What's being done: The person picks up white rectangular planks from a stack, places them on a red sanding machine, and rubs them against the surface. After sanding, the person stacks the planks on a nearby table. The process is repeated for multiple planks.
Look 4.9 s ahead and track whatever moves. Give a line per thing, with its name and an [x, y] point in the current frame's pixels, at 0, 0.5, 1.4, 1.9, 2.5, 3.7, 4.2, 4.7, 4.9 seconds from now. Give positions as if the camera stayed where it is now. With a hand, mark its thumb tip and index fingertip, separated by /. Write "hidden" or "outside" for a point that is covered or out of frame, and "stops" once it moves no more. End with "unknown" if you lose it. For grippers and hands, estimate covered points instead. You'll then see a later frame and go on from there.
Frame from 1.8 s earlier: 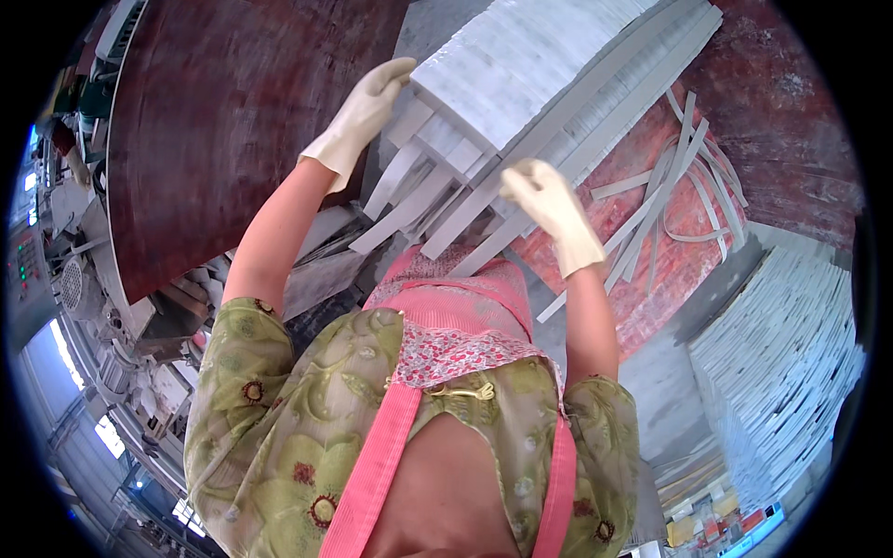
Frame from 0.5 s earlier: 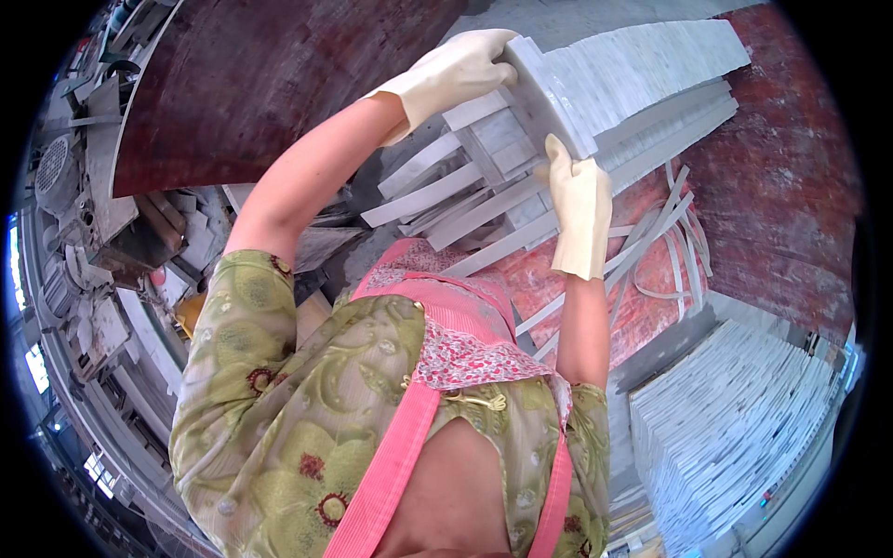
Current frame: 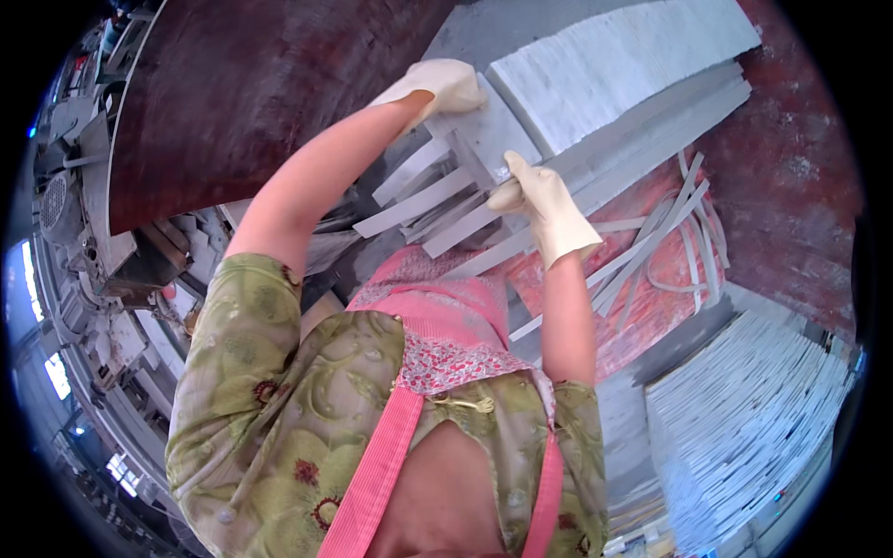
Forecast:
small stack of white marble planks: [491, 133] [495, 133] [498, 133] [501, 130] [502, 129] [518, 139] [522, 136] [497, 136] [497, 136]
left hand: [482, 99]/[460, 94] [477, 102]/[466, 83] [469, 83]/[473, 90] [487, 85]/[482, 91] [474, 77]/[476, 77] [487, 98]/[495, 87] [505, 108]/[514, 104] [321, 260]/[321, 233] [319, 323]/[309, 314]
right hand: [509, 152]/[498, 189] [507, 155]/[521, 185] [546, 154]/[522, 178] [501, 157]/[519, 158] [526, 164]/[536, 164] [543, 158]/[567, 159] [544, 157]/[548, 156] [555, 141]/[566, 150] [527, 136]/[546, 141]

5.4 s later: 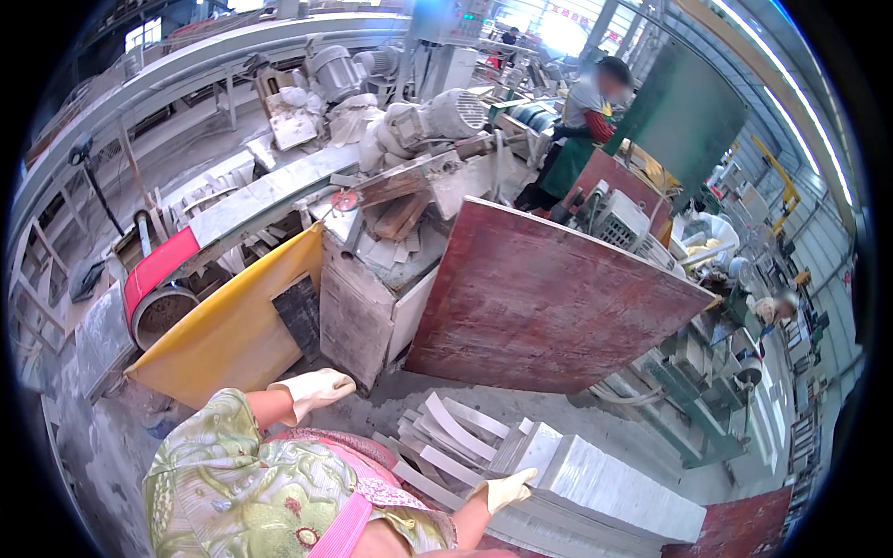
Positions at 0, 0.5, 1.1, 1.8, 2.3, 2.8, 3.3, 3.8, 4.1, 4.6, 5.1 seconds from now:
bunch of white marble planks: hidden [206, 234] [206, 234] [198, 241] [196, 241] [201, 231] [213, 226] [221, 204] [227, 211] [239, 192] [244, 197]
left hand: [353, 387]/[346, 391] [244, 264]/[248, 260] [201, 253]/[199, 248] [180, 257]/[181, 253] [194, 237]/[202, 244] [201, 229]/[210, 236] [217, 224]/[210, 240] [235, 218]/[228, 219] [234, 210]/[225, 223] [245, 215]/[249, 204] [257, 194]/[240, 204]
right hand: [536, 470]/[522, 480] [502, 464]/[524, 475] [313, 271]/[317, 271] [198, 264]/[211, 236] [210, 239]/[221, 231] [221, 234]/[230, 225] [235, 234]/[250, 209] [229, 205]/[237, 211] [252, 223]/[265, 201] [250, 199]/[256, 197] [273, 187]/[278, 197]

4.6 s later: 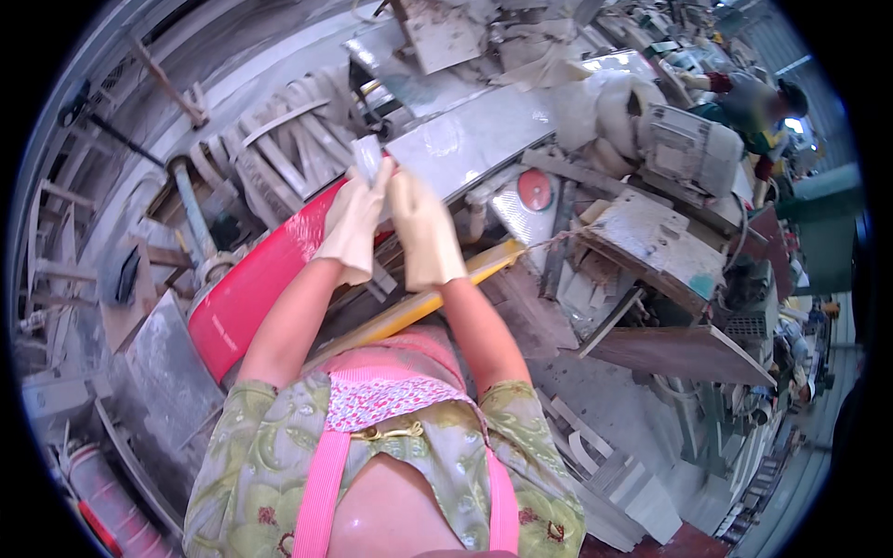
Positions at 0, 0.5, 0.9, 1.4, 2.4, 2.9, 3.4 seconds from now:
white marble plank: hidden [463, 137] [441, 147] [417, 159] hidden hidden hidden
white marble plank: hidden hidden hidden hidden [494, 121] [497, 116] [379, 158]
left hand: [376, 196]/[379, 171] [405, 173]/[362, 173] [399, 165]/[343, 143] [403, 161]/[343, 141] [400, 173]/[333, 149] [397, 180]/[331, 154] [390, 171]/[331, 148]
right hand: [396, 186]/[403, 177] [434, 163]/[437, 173] [431, 169]/[456, 137] [439, 161]/[430, 176] [413, 173]/[407, 177] [492, 133]/[504, 120] [397, 176]/[393, 189]

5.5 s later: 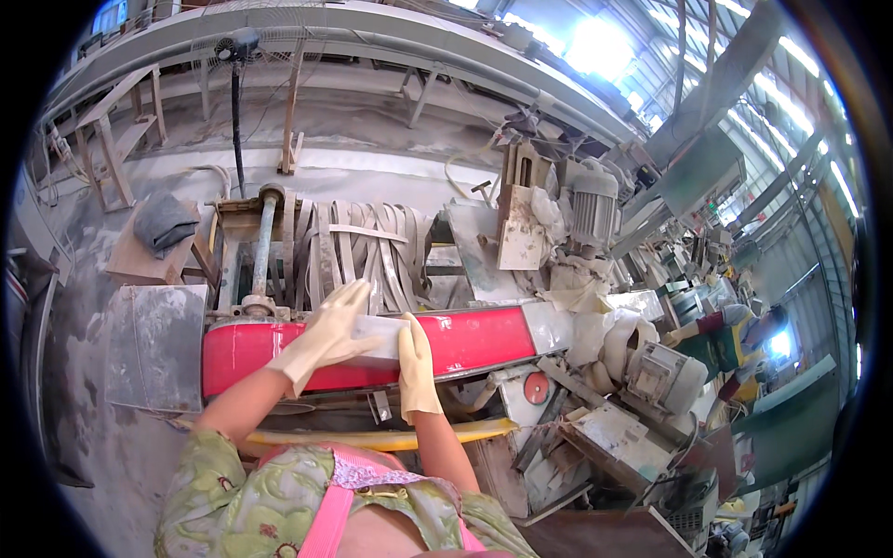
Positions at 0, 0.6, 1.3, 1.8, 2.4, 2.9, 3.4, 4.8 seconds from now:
bunch of white marble planks: [374, 342] [368, 340] [354, 336] [339, 323] [372, 333] outside outside outside
left hand: [371, 339]/[355, 287] [353, 366]/[358, 320] [345, 362]/[347, 315] [338, 340]/[355, 306] [383, 349]/[394, 309] outside/[527, 548] outside outside
right hand: [410, 331]/[407, 317] [423, 339]/[420, 337] [496, 437]/[486, 447] [496, 507]/[465, 511] outside outside outside outside

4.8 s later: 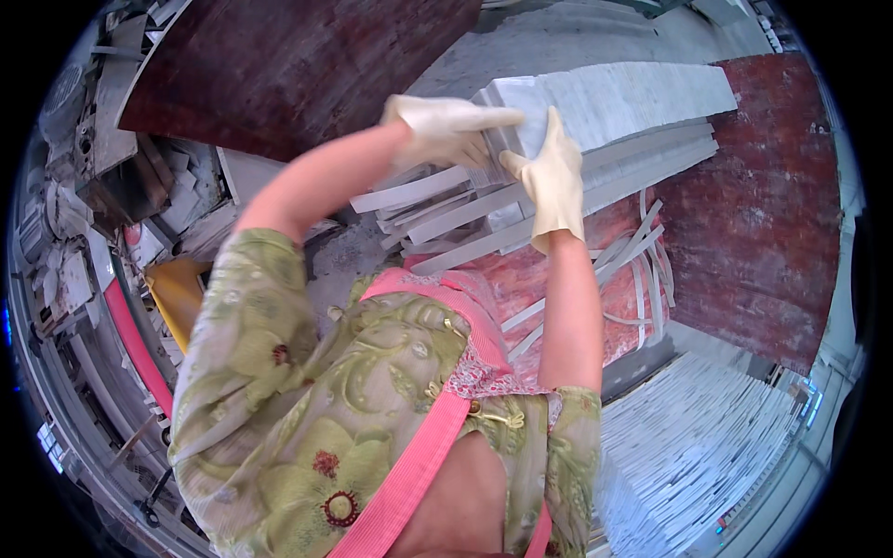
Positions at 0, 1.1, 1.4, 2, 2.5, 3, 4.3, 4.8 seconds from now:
bunch of white marble planks: [516, 119] [523, 118] [522, 121] [511, 127] [503, 135] [500, 132] [507, 127] [509, 130]
left hand: [511, 119]/[502, 137] [480, 170]/[498, 164] [516, 128]/[518, 162] [498, 145]/[507, 163] [490, 146]/[498, 160] [490, 148]/[500, 157] [495, 147]/[499, 166] [497, 152]/[500, 168]
right hand: [509, 160]/[556, 111] [521, 157]/[562, 119] [508, 160]/[555, 119] [505, 166]/[547, 118] [504, 181]/[538, 125] [505, 178]/[541, 122] stops

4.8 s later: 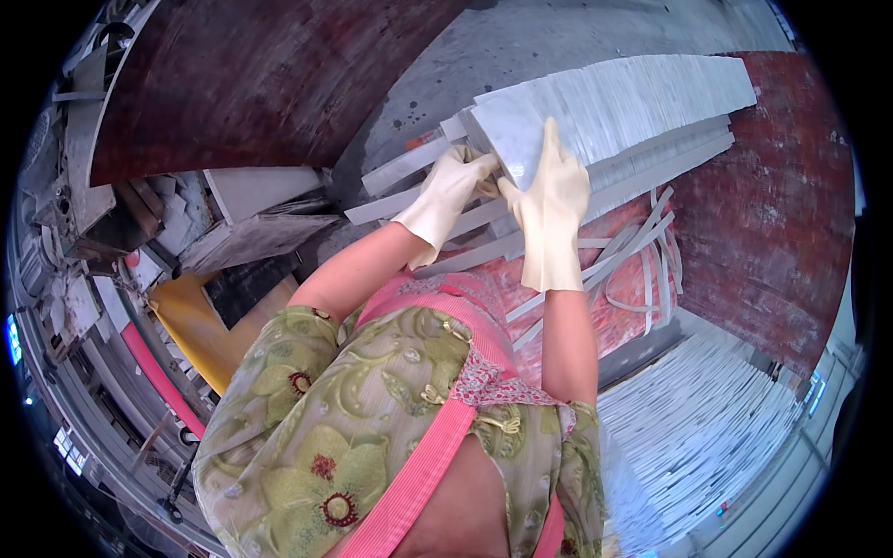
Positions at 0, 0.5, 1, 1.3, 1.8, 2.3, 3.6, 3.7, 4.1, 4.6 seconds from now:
bunch of white marble planks: [513, 134] [529, 160] [529, 161] [534, 159] [531, 162] [524, 159] [520, 211] [522, 222] [655, 288] [533, 285]
few white marble planks: hidden hidden hidden hidden hidden hidden [509, 118] [509, 122] [513, 148] [535, 178]
left hand: [500, 158]/[503, 175] [504, 164]/[492, 168] [502, 166]/[492, 169] [504, 164]/[494, 169] [501, 155]/[504, 173] [492, 184]/[502, 174] [504, 119]/[515, 140] [504, 119]/[514, 145] [488, 124]/[482, 162] [567, 259]/[561, 238]
right hand: [512, 183]/[556, 125] [521, 209]/[566, 150] [525, 212]/[573, 154] [530, 209]/[573, 147] [514, 211]/[568, 158] [510, 201]/[570, 161] [550, 225]/[531, 209] [552, 240]/[532, 221] [651, 330]/[636, 274] [553, 302]/[525, 282]

